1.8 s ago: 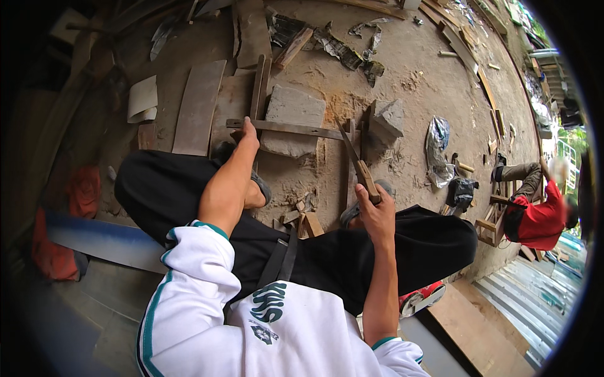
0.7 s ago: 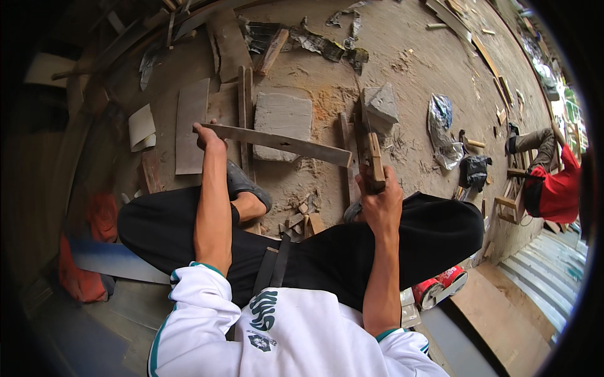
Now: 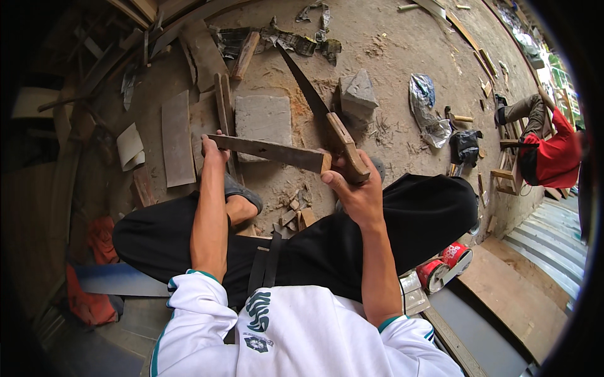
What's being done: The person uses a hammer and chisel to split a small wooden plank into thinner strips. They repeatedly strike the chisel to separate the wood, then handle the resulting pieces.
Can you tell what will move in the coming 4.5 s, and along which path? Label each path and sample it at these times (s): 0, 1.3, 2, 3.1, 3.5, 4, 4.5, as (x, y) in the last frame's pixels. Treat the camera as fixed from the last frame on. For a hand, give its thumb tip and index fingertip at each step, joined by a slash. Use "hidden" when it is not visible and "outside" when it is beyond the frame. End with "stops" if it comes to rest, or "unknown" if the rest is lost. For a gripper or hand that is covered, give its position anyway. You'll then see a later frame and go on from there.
hand saw with wooden handle: (328, 118) (338, 126) (327, 129) (360, 139) (338, 138) (349, 146) (348, 142)
dark wooden strip with holes: (269, 151) (274, 168) (260, 176) (289, 151) (287, 155) (283, 157) (277, 145)
gray-brown wooden strip: (330, 152) (330, 152) (330, 152) (330, 152) (330, 152) (330, 152) (329, 138)
left hand: (201, 135)/(212, 133) (236, 149)/(243, 147) (217, 136)/(232, 136) (270, 108)/(279, 119) (276, 113)/(281, 125) (281, 127)/(281, 136) (279, 117)/(271, 122)
right hand: (322, 176)/(337, 160) (322, 185)/(340, 166) (321, 170)/(327, 168) (345, 187)/(357, 180) (342, 183)/(343, 179) (345, 177)/(348, 177) (334, 171)/(340, 173)

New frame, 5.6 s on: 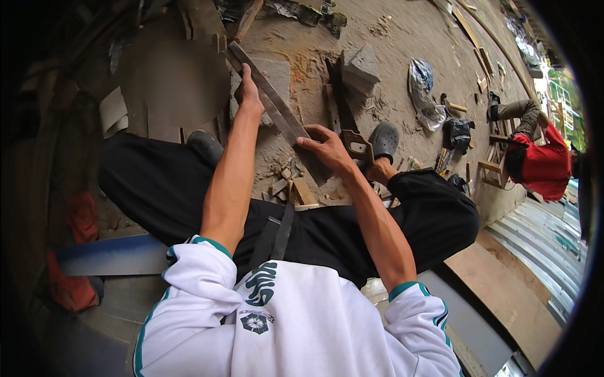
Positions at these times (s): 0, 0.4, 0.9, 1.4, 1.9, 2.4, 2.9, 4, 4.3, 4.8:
dark wooden strip with holes: (272, 113) (276, 106) (275, 106) (221, 101) (286, 95) (283, 96) (287, 99) (288, 97) (284, 97) (275, 96)
gray-brown wooden strip: (280, 107) (284, 102) (283, 102) (228, 95) (292, 94) (290, 94) (293, 97) (295, 97) (292, 97) (285, 94)
brown wooden strip: (223, 83) (223, 83) (223, 83) (223, 83) (223, 83) (217, 84) (218, 88) (243, 88) (243, 90) (248, 83)
light brown wooden strip: (231, 86) (231, 86) (231, 86) (231, 86) (231, 86) (223, 86) (226, 91) (257, 98) (259, 96) (265, 94)
left hand: (246, 62)/(265, 70) (252, 55)/(264, 61) (269, 60)/(266, 64) (209, 70)/(214, 77) (235, 131)/(214, 123) (235, 138)/(213, 125) (240, 130)/(212, 122) (266, 108)/(242, 118) (270, 108)/(258, 117) (269, 114)/(265, 118)
right hand: (301, 140)/(303, 132) (305, 141)/(306, 130) (301, 144)/(304, 135) (265, 145)/(280, 127) (283, 129)/(303, 127) (285, 135)/(308, 132) (285, 138)/(306, 132) (283, 122)/(284, 125) (281, 130)/(289, 124) (283, 142)/(298, 119)

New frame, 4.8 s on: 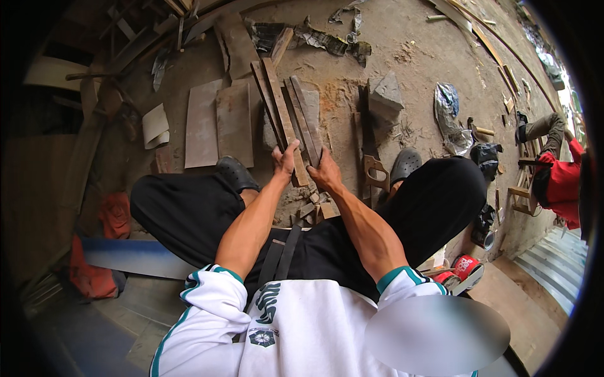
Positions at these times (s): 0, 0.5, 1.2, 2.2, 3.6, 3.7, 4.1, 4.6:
dark wooden strip with holes: (300, 123) (288, 123) (291, 122) hidden (280, 126) (280, 127) (276, 133) (258, 138)
gray-brown wooden strip: (309, 121) (295, 122) (300, 122) hidden (288, 127) (288, 128) (284, 133) (267, 137)
brown wooden strip: (270, 111) (257, 114) (263, 115) (281, 94) (325, 129) (324, 128) (304, 116) (288, 123)
light brown wooden strip: (285, 121) (269, 123) (276, 123) (289, 94) (335, 131) (330, 128) (313, 117) (309, 121)
left hand: (294, 140)/(292, 144) (279, 144)/(278, 148) (282, 150)/(277, 155) (304, 157)/(289, 148) (294, 139)/(272, 137) (295, 137)/(276, 138) (291, 145)/(267, 144) (281, 150)/(252, 150)
right hand: (308, 167)/(323, 145) (295, 160)/(306, 139) (293, 160)/(312, 151) (284, 146)/(292, 142) (324, 163)/(334, 158) (321, 161)/(328, 156) (303, 153)/(313, 147) (311, 156)/(322, 151)

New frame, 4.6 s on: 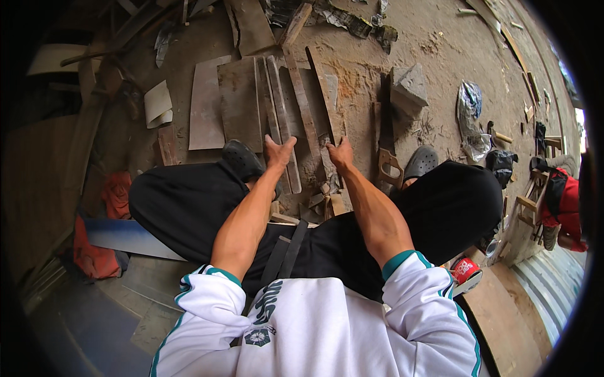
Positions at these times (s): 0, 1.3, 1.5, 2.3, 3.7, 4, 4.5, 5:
dark wooden strip with holes: (272, 121) (364, 122) (372, 113) (393, 92) (291, 76) (287, 74) (351, 78) (380, 122)
gray-brown wooden strip: (282, 121) (375, 130) (382, 124) (398, 102) (341, 97) (360, 127) (358, 133) (358, 133)
brown wooden strip: (303, 106) (303, 106) (301, 113) (287, 104) (277, 146) (271, 141) (279, 118) (279, 127)
light brown wooden strip: (329, 108) (342, 122) stops
left hand: (296, 137)/(265, 133) (346, 138)/(338, 130) (321, 121)/(299, 115) (305, 116)/(293, 117) (281, 134)/(292, 136) (276, 132)/(282, 136) (291, 121)/(291, 124) (289, 124)/(286, 130)
right hand: (327, 143)/(339, 139) (358, 138)/(360, 134) (361, 137)/(367, 130) (368, 108)/(378, 102) (324, 111)/(331, 106) (351, 135)/(358, 127) (321, 117)/(319, 99) (327, 134)/(330, 129)

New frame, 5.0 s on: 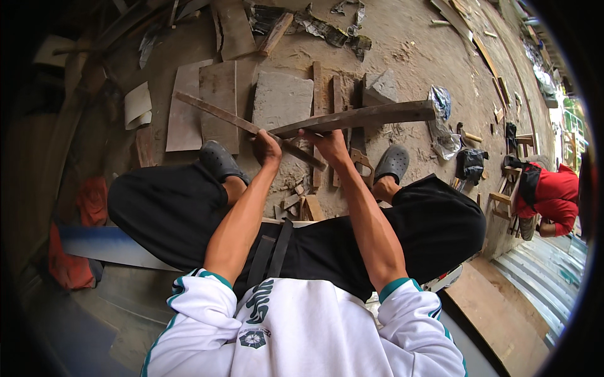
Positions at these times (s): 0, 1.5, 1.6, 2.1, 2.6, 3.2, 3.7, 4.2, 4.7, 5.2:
dark wooden strip with holes: (351, 119) (326, 141) (327, 133) (322, 130) (322, 126) (314, 130) (311, 130) (314, 133) (319, 132) (321, 122)
brown wooden strip: (253, 129) (248, 146) (247, 144) (253, 141) (245, 149) (242, 144) (241, 143) (241, 146) (247, 142) (243, 131)
left hand: (263, 125)/(259, 133) (282, 148)/(281, 149) (283, 147)/(281, 148) (278, 142)/(271, 148) (268, 146)/(265, 149) (273, 142)/(267, 145) (269, 141)/(261, 147) (268, 142)/(259, 150) (275, 140)/(261, 148) (278, 135)/(259, 143)
right hand: (301, 132)/(304, 128) (305, 136)/(301, 135) (309, 131)/(305, 132) (315, 122)/(311, 126) (337, 113)/(331, 117) (315, 124)/(312, 125) (307, 127)/(303, 127) (311, 130)/(308, 129) (319, 129)/(314, 129) (324, 113)/(318, 116)

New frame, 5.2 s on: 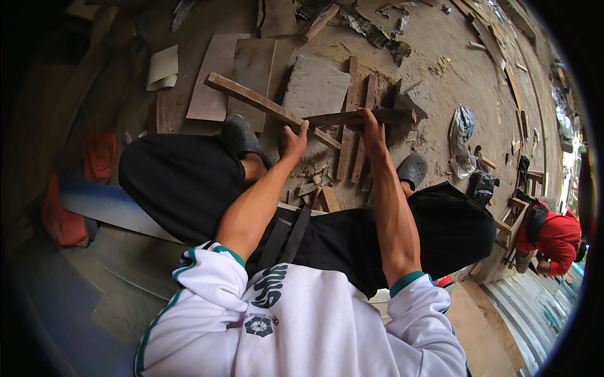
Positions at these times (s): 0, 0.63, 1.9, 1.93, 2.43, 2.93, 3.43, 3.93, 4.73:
dark wooden strip with holes: (357, 118) (352, 120) (339, 121) stops
brown wooden strip: (276, 110) (275, 110) (273, 119) (272, 119) (273, 120) (273, 122) stops
left hand: (309, 122)/(287, 125) (296, 118)/(274, 121) (297, 124)/(277, 129) (296, 124)/(276, 129) (294, 125)/(272, 129) (292, 123)/(270, 130) stops
right hand: (362, 109)/(355, 111) (350, 115)/(345, 115) (337, 118)/(333, 116) (336, 117)/(333, 115) (336, 119)/(333, 117) (339, 121)/(336, 120) stops

